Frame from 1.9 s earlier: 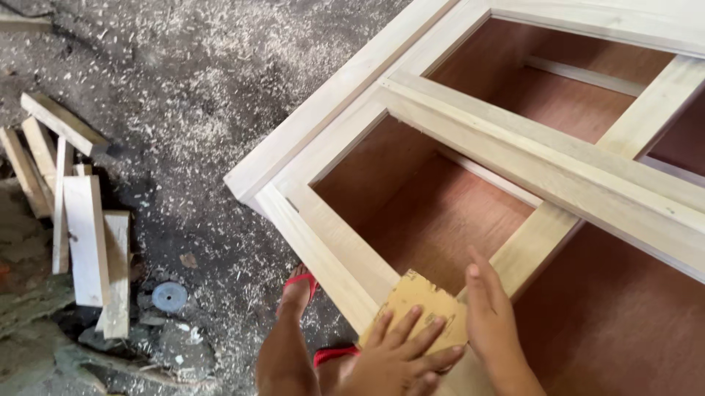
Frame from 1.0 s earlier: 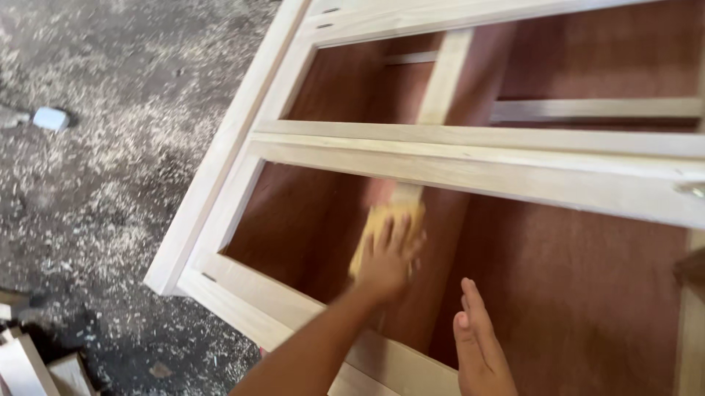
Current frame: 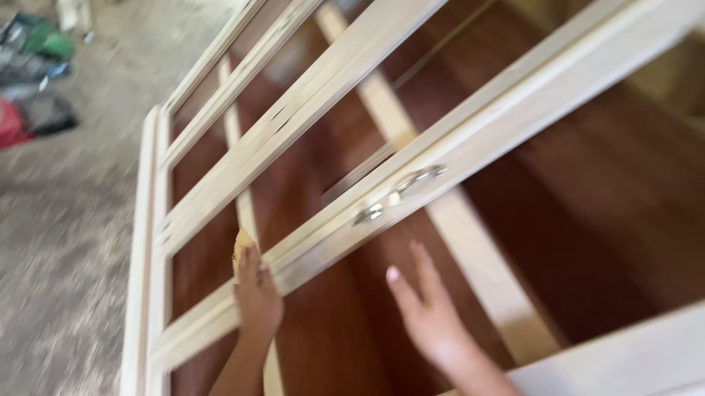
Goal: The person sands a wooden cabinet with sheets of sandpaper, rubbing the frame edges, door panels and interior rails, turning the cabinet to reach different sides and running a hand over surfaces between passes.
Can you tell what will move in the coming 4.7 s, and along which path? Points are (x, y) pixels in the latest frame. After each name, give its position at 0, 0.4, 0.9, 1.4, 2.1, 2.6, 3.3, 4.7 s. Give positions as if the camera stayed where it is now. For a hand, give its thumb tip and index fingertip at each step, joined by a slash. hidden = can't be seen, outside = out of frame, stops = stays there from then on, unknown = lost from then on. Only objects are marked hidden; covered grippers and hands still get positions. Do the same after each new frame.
sandpaper sheet, dark with yellow back: (245, 251) (323, 204) (336, 273) (347, 294) (343, 286) (345, 273) (211, 303) (64, 298)
left hand: (264, 271)/(255, 254) (329, 203)/(333, 192) (356, 249)/(345, 248) (355, 214)/(344, 223) (338, 213)/(334, 224) (333, 200)/(332, 226) (201, 287)/(196, 279) (40, 307)/(42, 313)
right hand: (396, 277)/(417, 249) (427, 205)/(427, 203) (351, 276)/(351, 251) (357, 291)/(359, 276) (354, 290)/(356, 278) (350, 262)/(354, 250) (376, 183)/(393, 161) (170, 251)/(178, 243)

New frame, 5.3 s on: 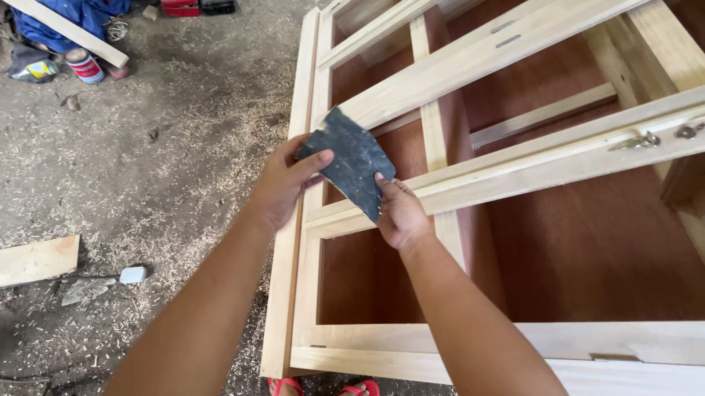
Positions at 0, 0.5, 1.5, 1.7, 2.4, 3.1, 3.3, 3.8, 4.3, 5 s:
sandpaper sheet, dark with yellow back: (348, 163) (323, 150) (370, 139) (407, 134) (522, 195) (524, 202) (526, 202) (514, 191) (408, 181) (390, 220)
wooden cabinet door frame with metal handle: (655, 145) (655, 145) (655, 145) (655, 145) (655, 145) (655, 145) (655, 145) (655, 145) (507, 199) (456, 200)
left hand: (338, 159)/(338, 153) (312, 154)/(317, 145) (363, 142)/(378, 145) (403, 133)/(413, 137) (530, 197)/(525, 208) (539, 207)/(526, 219) (542, 205)/(528, 219) (520, 191)/(507, 200) (405, 168)/(407, 170) (398, 220)/(393, 229)
right hand: (378, 177)/(373, 177) (355, 183)/(354, 188) (436, 203)/(468, 235) (481, 198)/(521, 246) (518, 197)/(537, 236) (516, 204)/(536, 242) (505, 204)/(533, 242) (475, 211)/(494, 246) (380, 226)/(392, 265) (373, 227)/(387, 256)

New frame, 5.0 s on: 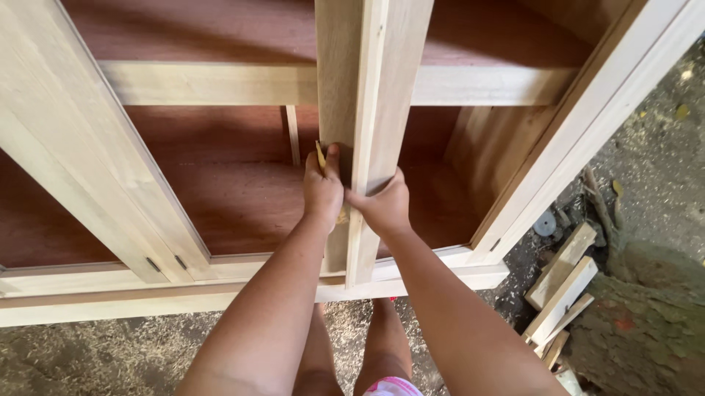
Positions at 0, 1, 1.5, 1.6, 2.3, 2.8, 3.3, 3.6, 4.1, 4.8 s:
sandpaper sheet, dark with yellow back: (322, 160) (376, 119) (701, 95) outside outside outside hidden outside outside outside
wooden cabinet door frame with metal handle: (391, 66) hidden hidden hidden hidden hidden hidden hidden hidden outside
left hand: (328, 149)/(329, 152) (390, 91)/(412, 85) outside/(693, 49) unknown
right hand: (343, 189)/(377, 166) (393, 74)/outside outside outside outside outside outside outside outside outside

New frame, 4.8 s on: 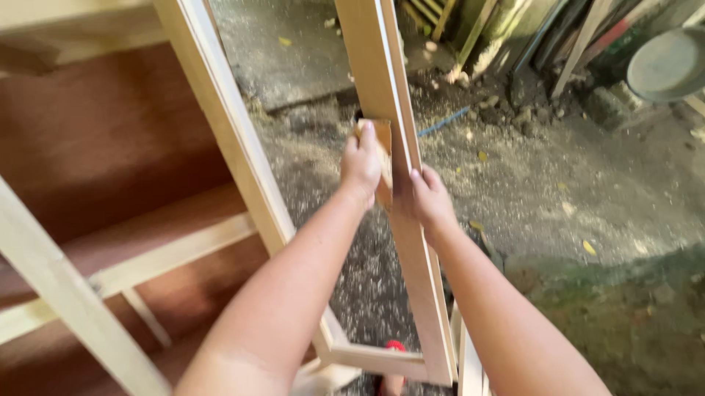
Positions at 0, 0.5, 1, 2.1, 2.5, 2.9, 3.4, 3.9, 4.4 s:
sandpaper sheet, dark with yellow back: (378, 157) (373, 151) (360, 153) (370, 179) (411, 186) (366, 152) (351, 131) (365, 162) (356, 143)
wooden cabinet door frame with metal handle: (372, 55) (349, 6) (333, 21) (341, 12) (341, 12) (337, 13) (340, 21) (353, 7) (353, 8)
left hand: (366, 126)/(374, 130) (361, 121)/(366, 129) (349, 125)/(349, 130) (382, 160)/(375, 153) (349, 168)/(345, 164) (319, 117)/(321, 121) (332, 115)/(331, 120) (338, 109)/(313, 101) (338, 107)/(316, 100)
right hand: (414, 172)/(411, 166) (395, 160)/(388, 158) (377, 160)/(366, 161) (369, 188)/(364, 181) (420, 180)/(418, 181) (380, 142)/(372, 144) (350, 124)/(342, 131) (362, 155)/(350, 153) (355, 137)/(345, 135)

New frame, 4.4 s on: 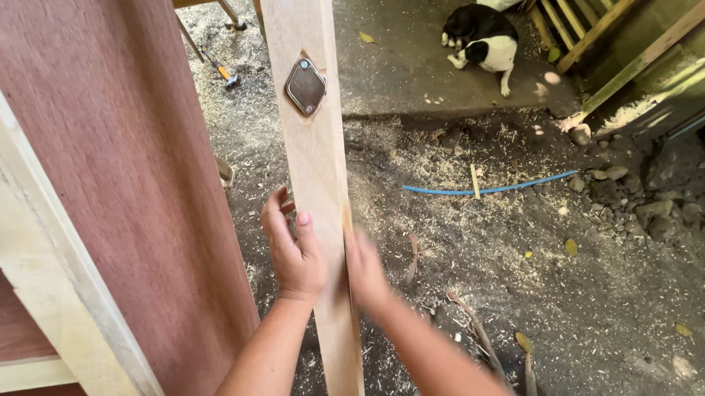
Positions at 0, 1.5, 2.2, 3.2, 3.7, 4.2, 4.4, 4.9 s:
sandpaper sheet, dark with yellow back: (349, 242) (356, 316) (352, 363) outside (344, 334) (362, 376) (351, 303) (339, 247)
wooden cabinet door frame with metal handle: (307, 93) (327, 289) (325, 319) (313, 322) (309, 298) (316, 131) (316, 131) (297, 93)
left hand: (304, 213)/(281, 188) (333, 387)/(307, 346) (326, 380)/(302, 342) (314, 379)/(303, 345) (320, 383)/(305, 348) (306, 319)/(289, 291) (304, 282)/(292, 256) (290, 186)/(299, 185)
right hand: (348, 236)/(339, 223) (360, 314)/(353, 293) (356, 364)/(347, 353) outside (349, 342)/(341, 326) (363, 362)/(356, 347) (353, 303)/(341, 292) (338, 226)/(330, 211)

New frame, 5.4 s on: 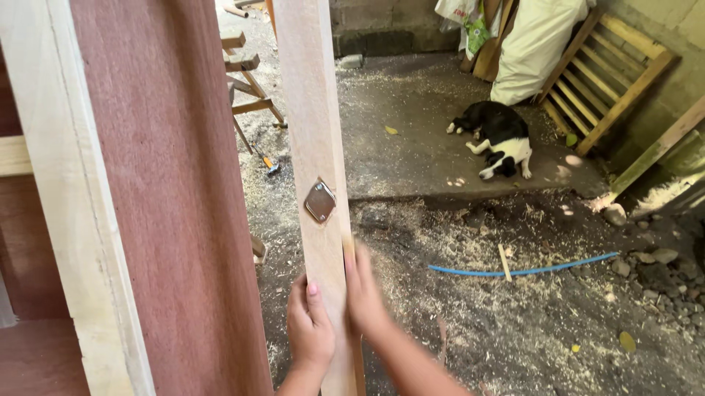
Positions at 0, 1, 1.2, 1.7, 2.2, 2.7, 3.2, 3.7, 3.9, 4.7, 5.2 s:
sandpaper sheet, dark with yellow back: (349, 270) (372, 301) (331, 317) (340, 327) outside outside (348, 332) (341, 226) (351, 373) (358, 353) outside
wooden cabinet door frame with metal handle: (321, 205) (320, 203) (320, 203) (320, 203) (320, 203) (320, 203) (320, 203) (320, 203) (320, 203) (340, 303) (341, 286)
left hand: (312, 284)/(311, 272) (369, 330)/(357, 297) (304, 297)/(309, 283) (330, 312)/(327, 303) (332, 374)/(321, 346) (345, 385)/(322, 363) (365, 345)/(325, 324) (360, 248)/(328, 247) (370, 375)/(333, 357) (374, 363)/(337, 347) outside
right hand: (349, 258)/(347, 246) (401, 275)/(382, 257) (368, 284)/(366, 264) (379, 298)/(357, 309) (381, 298)/(357, 306) (389, 290)/(360, 302) (400, 288)/(363, 309) (401, 294)/(367, 316) (399, 314)/(368, 340) (408, 313)/(377, 333) (368, 326)/(366, 324)

